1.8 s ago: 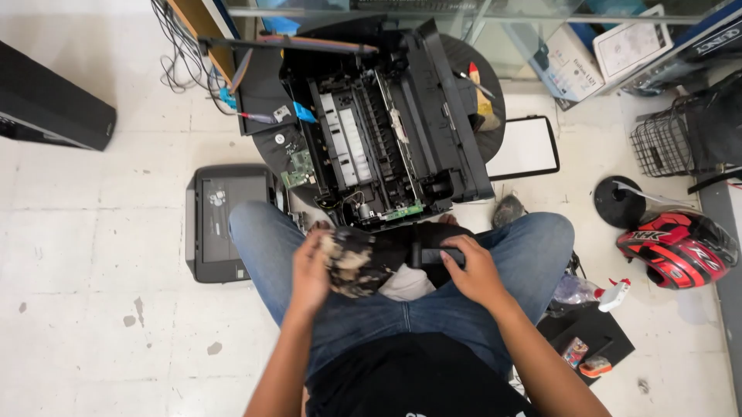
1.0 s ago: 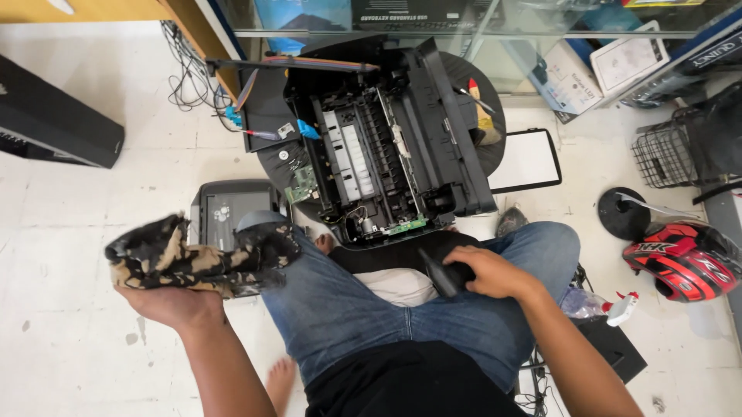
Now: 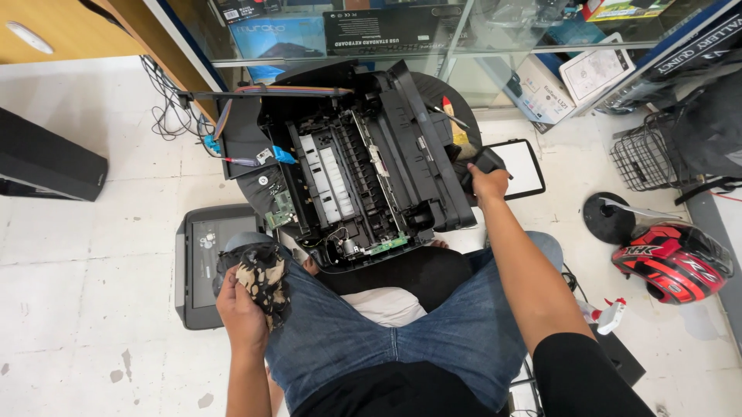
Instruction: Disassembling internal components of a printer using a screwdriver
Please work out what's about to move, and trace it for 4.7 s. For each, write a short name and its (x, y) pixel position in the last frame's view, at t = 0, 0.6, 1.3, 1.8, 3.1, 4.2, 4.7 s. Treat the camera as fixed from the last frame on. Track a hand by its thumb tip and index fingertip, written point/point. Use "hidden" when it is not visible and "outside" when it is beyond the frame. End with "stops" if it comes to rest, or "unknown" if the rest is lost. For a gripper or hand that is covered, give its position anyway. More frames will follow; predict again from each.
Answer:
camouflage cloth: (257, 279) (260, 280) (249, 295) (394, 338) (385, 316) stops
black electric screwdriver: (438, 110) (438, 110) (438, 110) (441, 127) (401, 200) (376, 191) (360, 205)
opened black printer: (368, 170) (368, 170) (368, 170) (368, 170) (355, 184) (362, 185) (362, 185)
left hand: (242, 283)/(253, 267) (252, 276)/(263, 263) (250, 289)/(257, 269) (441, 392)/(454, 376) (328, 275)/(291, 256) (364, 237)/(350, 204) (394, 238)/(387, 206)
right hand: (472, 165)/(492, 175) (468, 172)/(486, 169) (474, 142)/(473, 125) (466, 136)/(470, 129) (388, 217)/(388, 209) (383, 250)/(377, 239) (387, 257)/(381, 258)

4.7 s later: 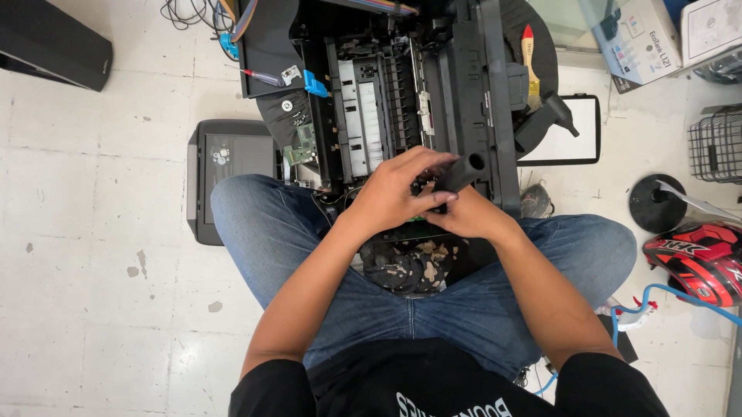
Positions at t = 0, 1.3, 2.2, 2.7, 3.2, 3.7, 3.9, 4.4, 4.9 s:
black electric screwdriver: (459, 176) (442, 209) (437, 218) (457, 195) (509, 147) (570, 122) (571, 119) (565, 117) (562, 117)
left hand: (452, 196)/(453, 156) (434, 224)/(422, 177) (422, 230)/(426, 202) (424, 213)/(431, 202) (425, 174)/(426, 152) (432, 165)/(414, 145) (428, 155)/(413, 152) (427, 159)/(417, 149) (419, 160)/(411, 149)
right hand: (430, 208)/(423, 209) (451, 226)/(452, 185) (436, 234)/(433, 208) (448, 211)/(456, 173) (501, 161)/(499, 137) (584, 122)/(564, 127) (584, 120)/(565, 122) (578, 115)/(559, 119) (574, 116)/(556, 118)

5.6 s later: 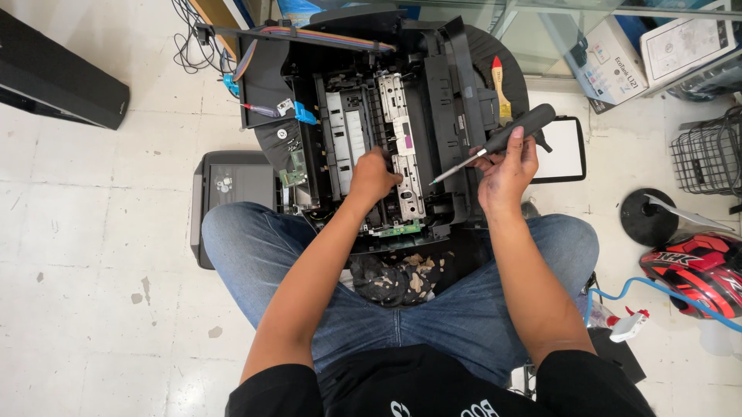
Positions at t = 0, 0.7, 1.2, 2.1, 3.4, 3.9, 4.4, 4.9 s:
black electric screwdriver: (512, 132) (513, 131) (516, 131) (485, 89) (369, 102) stops
left hand: (398, 181)/(384, 162) (406, 184)/(405, 147) (405, 182)/(404, 146) (408, 180)/(406, 145) (407, 179)/(401, 151) stops
right hand: (525, 129)/(511, 136) (526, 130)/(512, 134) (529, 129)/(514, 133) (466, 100)/(477, 100) (375, 116)/(382, 87) (376, 113)/(380, 79) (377, 116)/(376, 88) (379, 118)/(379, 90)

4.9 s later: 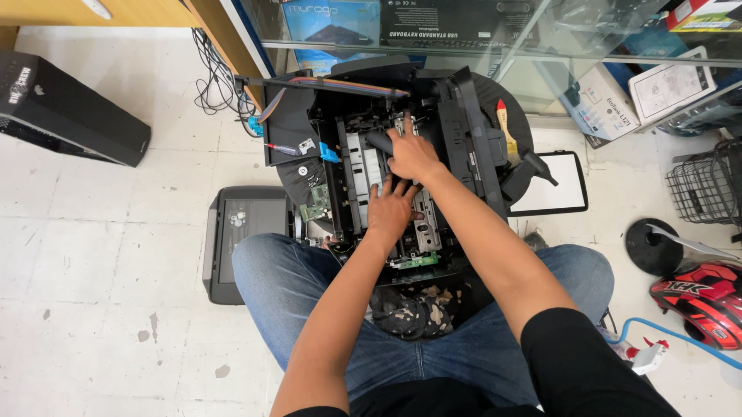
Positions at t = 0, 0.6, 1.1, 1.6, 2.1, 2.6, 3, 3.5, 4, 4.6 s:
black electric screwdriver: (384, 144) (493, 155) (507, 152) (506, 154) (501, 157) (469, 173) (420, 200) (414, 190) (403, 185) (401, 183)
perforated metal plate with purple patch: (421, 192) (417, 175) (418, 174) (419, 176) (416, 177) (416, 178) (416, 176) (413, 170) (413, 165) (409, 163)
left hand: (424, 215)/(415, 188) (422, 217)/(420, 185) (424, 216)/(420, 186) (422, 215)/(419, 187) (415, 215)/(413, 189) (415, 216)/(412, 191) (415, 220)/(402, 201) (412, 218)/(402, 193) (412, 217)/(406, 194) (387, 208)/(384, 190)
right hand: (393, 158)/(392, 133) (479, 174)/(497, 167) (494, 165)/(507, 167) (492, 166)/(506, 168) (488, 169)/(504, 166) (464, 193)/(479, 171) (438, 215)/(436, 194) (431, 211)/(433, 187) (426, 194)/(418, 175) (426, 202)/(418, 181)

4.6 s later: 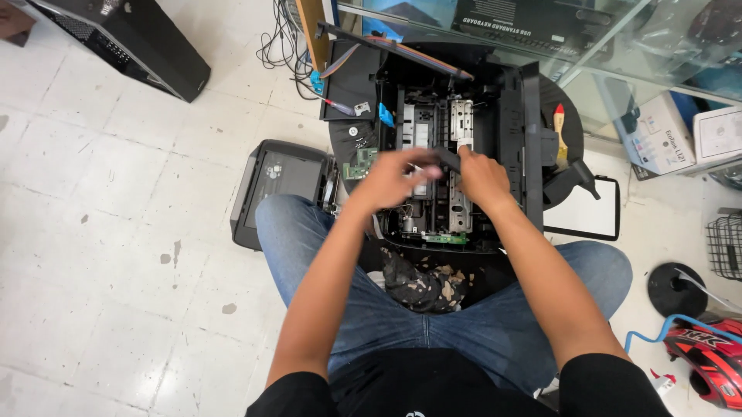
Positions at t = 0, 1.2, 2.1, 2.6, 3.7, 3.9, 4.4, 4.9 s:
small white gear: (352, 131) (340, 126) (434, 171) hidden hidden hidden hidden hidden
left hand: (438, 170)/(437, 155) (342, 131)/(339, 127) (439, 178)/(433, 164) (447, 214)/(451, 205) (448, 203)/(454, 200) (451, 204)/(456, 200) (454, 205)/(459, 203) (457, 206)/(460, 205)

